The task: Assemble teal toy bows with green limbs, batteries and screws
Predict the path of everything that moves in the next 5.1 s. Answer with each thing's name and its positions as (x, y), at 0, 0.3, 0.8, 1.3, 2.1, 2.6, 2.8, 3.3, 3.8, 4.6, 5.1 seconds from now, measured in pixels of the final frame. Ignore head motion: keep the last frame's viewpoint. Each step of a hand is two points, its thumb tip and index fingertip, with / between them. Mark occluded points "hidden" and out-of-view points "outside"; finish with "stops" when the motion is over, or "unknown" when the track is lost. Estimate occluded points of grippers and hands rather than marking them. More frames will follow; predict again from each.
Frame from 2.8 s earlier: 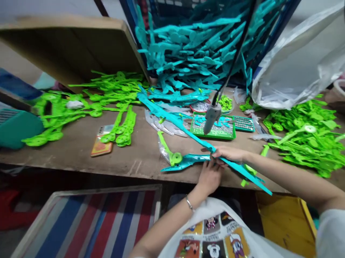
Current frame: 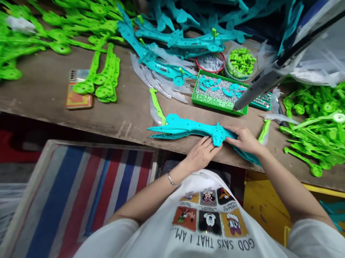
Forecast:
teal bow top shell: (218, 134) (215, 136) (215, 135) (216, 139) (218, 140) (220, 141) (216, 134) (219, 134) (220, 132) (209, 129) (202, 126)
teal bow base with green limbs: (211, 138) (214, 139) (214, 139) (214, 139) (216, 141) (217, 142) (213, 135) (215, 135) (215, 132) (206, 131) (200, 128)
left hand: (213, 152)/(224, 146) (183, 156)/(188, 150) (163, 122)/(152, 109) (166, 129)/(153, 116) (224, 140)/(222, 132) (259, 139)/(239, 142) (258, 142)/(235, 141) (255, 141)/(234, 141) (260, 142)/(239, 142) (237, 145)/(228, 151) (237, 141)/(234, 141)
right hand: (225, 138)/(220, 126) (223, 140)/(219, 127) (222, 141)/(219, 127) (224, 144)/(219, 126) (216, 145)/(214, 142) (213, 143)/(213, 141) (211, 144)/(213, 139) (258, 154)/(247, 152) (265, 158)/(253, 157) (249, 153)/(241, 158) (256, 133)/(255, 132)

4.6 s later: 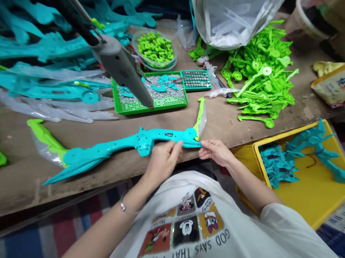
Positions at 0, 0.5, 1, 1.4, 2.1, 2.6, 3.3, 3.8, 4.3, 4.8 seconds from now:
teal bow top shell: (143, 141) (141, 142) (143, 143) (143, 143) (142, 143) (143, 141) (143, 140) (162, 139) stops
teal bow base with green limbs: (143, 143) (140, 144) (142, 144) (142, 144) (142, 144) (142, 143) (143, 142) (163, 141) (162, 139) (162, 139)
grey electric screwdriver: (123, 70) (123, 70) (172, 59) (200, 69) (194, 69) (199, 88) (209, 123) (219, 87) (215, 72) (189, 69)
left hand: (185, 141)/(184, 149) (183, 137)/(187, 136) (185, 137)/(187, 137) (186, 138)/(185, 134) (187, 138)/(186, 134) (189, 136)/(186, 134) (187, 136)/(184, 135) (195, 135)/(201, 143) (151, 87)/(154, 84) (141, 89)/(144, 90)
right hand: (201, 142)/(201, 148) (194, 122)/(196, 119) (154, 79)/(152, 63) (171, 72)/(176, 72) (169, 77)/(174, 75) unknown

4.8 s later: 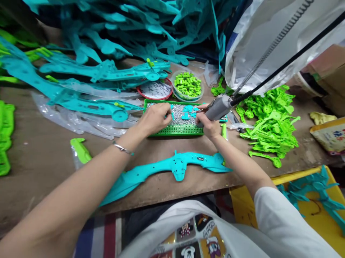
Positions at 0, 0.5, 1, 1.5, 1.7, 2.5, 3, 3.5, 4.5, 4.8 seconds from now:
teal bow top shell: (178, 166) (178, 166) (178, 166) (178, 166) (178, 166) (176, 163) (179, 163) (179, 163) (181, 164) (182, 173)
teal bow base with green limbs: (178, 168) (178, 168) (178, 168) (178, 168) (178, 168) (176, 165) (179, 165) (179, 165) (182, 167) (182, 175)
grey electric screwdriver: (217, 109) (215, 108) (221, 107) (259, 138) (262, 142) (248, 151) (233, 150) (219, 150) (131, 152) (131, 152)
small teal battery cover: hidden (163, 130) (189, 158) (192, 158) (194, 159) (199, 159) (194, 159) (194, 159) (194, 168) (194, 171)
left hand: (169, 116)/(171, 116) (161, 129)/(163, 125) (188, 156)/(191, 156) (198, 159)/(200, 161) (197, 159)/(200, 160) (197, 167)/(203, 162) (198, 172)/(203, 159) (197, 171)/(203, 161) (100, 183)/(86, 178) (120, 193)/(110, 181)
right hand: (197, 113)/(200, 109) (195, 113)/(198, 110) (198, 112)/(200, 109) (224, 136)/(224, 128) (226, 139)/(225, 131) (214, 151)/(213, 141) unknown

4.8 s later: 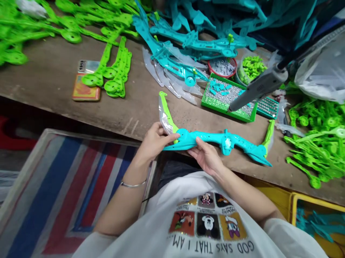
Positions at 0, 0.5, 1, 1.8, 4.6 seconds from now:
teal bow top shell: (226, 142) (232, 149) (234, 142) (238, 134) (236, 135)
teal bow base with green limbs: (226, 144) (232, 151) (234, 145) (238, 136) (236, 137)
grey electric screwdriver: (260, 87) (260, 87) (260, 87) (281, 72) (279, 78)
left hand: (181, 135)/(172, 126) (183, 146)/(184, 142) (187, 149)/(187, 150) (183, 138)/(182, 130) (185, 142)/(180, 137)
right hand: (197, 137)/(192, 138) (200, 150)/(200, 150) (204, 136)/(203, 138) (240, 95)/(253, 85) (251, 91)/(257, 88)

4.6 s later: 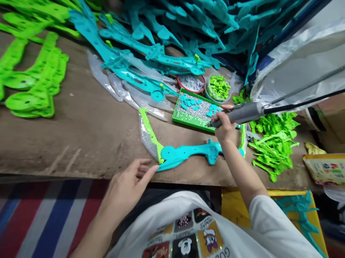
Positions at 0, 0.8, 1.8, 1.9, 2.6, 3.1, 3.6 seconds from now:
grey electric screwdriver: (243, 114) (241, 112) (221, 136) (223, 132) (234, 110) (246, 123) hidden
left hand: (156, 168)/(150, 161) (184, 159)/(178, 142) (183, 159)/(178, 143) (183, 159)/(179, 142) (181, 161)/(172, 140) stops
right hand: (221, 111)/(225, 108) (219, 111)/(221, 108) (194, 149)/(198, 142) (198, 144)/(199, 136) (212, 109)/(214, 108) (213, 125)/(214, 119) unknown

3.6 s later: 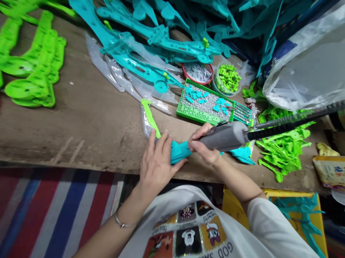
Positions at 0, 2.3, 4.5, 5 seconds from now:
grey electric screwdriver: hidden (216, 125) (326, 165) (288, 127)

